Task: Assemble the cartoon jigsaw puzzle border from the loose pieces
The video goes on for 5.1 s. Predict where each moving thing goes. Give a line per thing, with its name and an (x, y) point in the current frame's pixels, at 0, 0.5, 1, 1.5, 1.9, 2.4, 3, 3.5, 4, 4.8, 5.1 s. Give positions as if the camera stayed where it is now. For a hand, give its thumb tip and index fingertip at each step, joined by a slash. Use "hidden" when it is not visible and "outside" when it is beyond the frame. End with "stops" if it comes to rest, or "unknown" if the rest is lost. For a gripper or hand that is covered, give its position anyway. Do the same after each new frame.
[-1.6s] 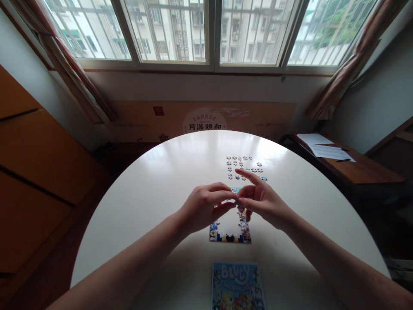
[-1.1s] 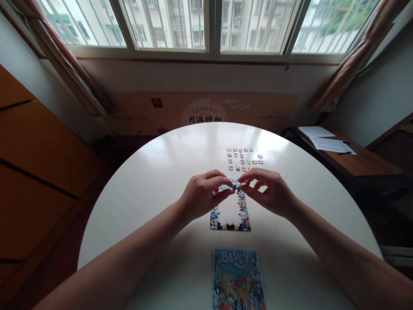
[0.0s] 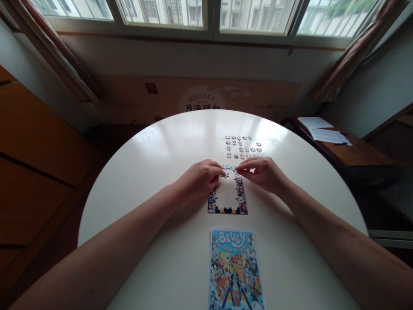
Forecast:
left hand: (218, 177)/(226, 179) (221, 178)/(225, 183) (223, 178)/(228, 180) (223, 177)/(228, 178) (222, 178)/(228, 178) (221, 178)/(229, 178) (224, 178)/(228, 179) (214, 173)/(223, 170) (207, 165)/(211, 165) (209, 166)/(217, 161) (215, 170)/(226, 169)

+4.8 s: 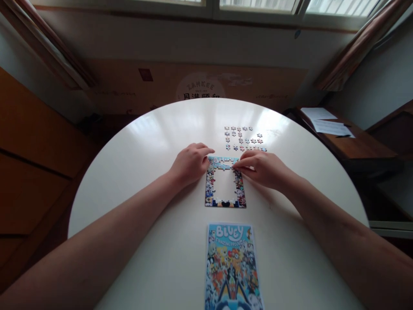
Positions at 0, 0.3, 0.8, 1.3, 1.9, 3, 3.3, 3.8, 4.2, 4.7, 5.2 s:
left hand: (206, 158)/(214, 153) (212, 163)/(224, 162) (217, 169)/(227, 170) (207, 162)/(217, 158) (202, 158)/(212, 153) (202, 158)/(210, 158) (197, 154)/(207, 153) (191, 152)/(204, 150) stops
right hand: (238, 169)/(232, 171) (238, 168)/(232, 169) (238, 167)/(233, 168) (239, 167)/(232, 167) (240, 166)/(232, 165) (244, 161)/(234, 156) (260, 142)/(254, 141) (249, 136)/(247, 135) (251, 135)/(246, 136) (251, 136)/(247, 136) (247, 144)/(248, 143)

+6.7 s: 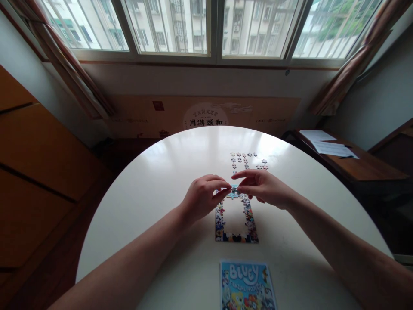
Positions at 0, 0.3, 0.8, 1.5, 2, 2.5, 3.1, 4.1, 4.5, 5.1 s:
light blue jigsaw piece with white lettering: (234, 189) (233, 188) (229, 182) (230, 188) stops
left hand: (231, 190)/(232, 189) (229, 190)/(231, 190) (223, 183)/(226, 184) (223, 186)/(226, 183) (222, 191)/(229, 193) (222, 193)/(231, 194) (224, 194)/(230, 194) (225, 195)/(232, 194) (225, 194)/(232, 194) (229, 196)/(234, 196)
right hand: (236, 190)/(229, 180) (237, 187)/(230, 178) (235, 185)/(230, 183) (236, 188)/(232, 189) (237, 193)/(232, 195) (236, 193)/(232, 196) (242, 193)/(235, 195) stops

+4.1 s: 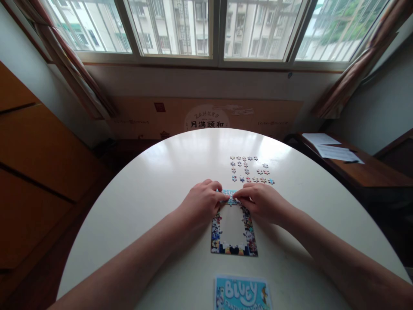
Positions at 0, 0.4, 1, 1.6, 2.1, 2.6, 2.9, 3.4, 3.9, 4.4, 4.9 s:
left hand: (223, 201)/(231, 201) (223, 200)/(230, 200) (228, 203)/(233, 202) (229, 205)/(235, 204) (227, 203)/(235, 204) (224, 200)/(233, 199) (223, 201)/(233, 198) (222, 200)/(234, 197) (222, 200)/(233, 198) (221, 199)/(232, 197) (215, 194)/(230, 192)
right hand: (241, 199)/(233, 202) (243, 196)/(234, 199) (243, 197)/(236, 200) (245, 194)/(238, 195) (260, 179)/(253, 177) (292, 162)/(283, 160) (276, 181)/(269, 176) (274, 182)/(267, 175) (274, 178)/(269, 175) (276, 180)/(270, 176) (273, 180)/(269, 180)

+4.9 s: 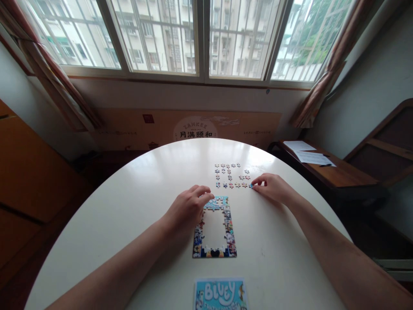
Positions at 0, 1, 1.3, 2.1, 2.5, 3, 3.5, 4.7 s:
bright blue jigsaw piece: (251, 186) (224, 202) (220, 204) (219, 203) (219, 204) (220, 204) (221, 204) (224, 204)
left hand: (199, 202)/(213, 199) (204, 205)/(216, 206) (209, 206)/(218, 210) (210, 207)/(218, 209) (210, 206)/(218, 209) (210, 208)/(220, 208) (211, 208)/(220, 209) (206, 209)/(221, 209)
right hand: (254, 186)/(251, 185) (228, 203)/(225, 203) (224, 204)/(222, 205) (224, 203)/(220, 203) (223, 204)/(219, 205) (225, 206)/(218, 207) (227, 207)/(221, 210) (235, 196)/(227, 194)

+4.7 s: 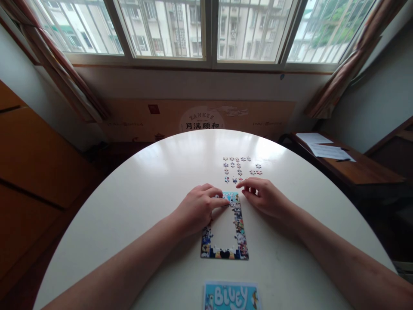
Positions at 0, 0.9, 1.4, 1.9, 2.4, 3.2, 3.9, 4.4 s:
left hand: (214, 205)/(230, 205) (192, 187)/(202, 188) (189, 189)/(193, 184) (187, 187)/(193, 185) (185, 186)/(191, 183) (185, 187)/(189, 182) stops
right hand: (245, 192)/(236, 189) (249, 189)/(241, 188) (250, 190)/(242, 189) (248, 189)/(240, 189) (249, 192)/(240, 194) (250, 193)/(241, 194) (259, 182)/(252, 183) (292, 166)/(290, 165)

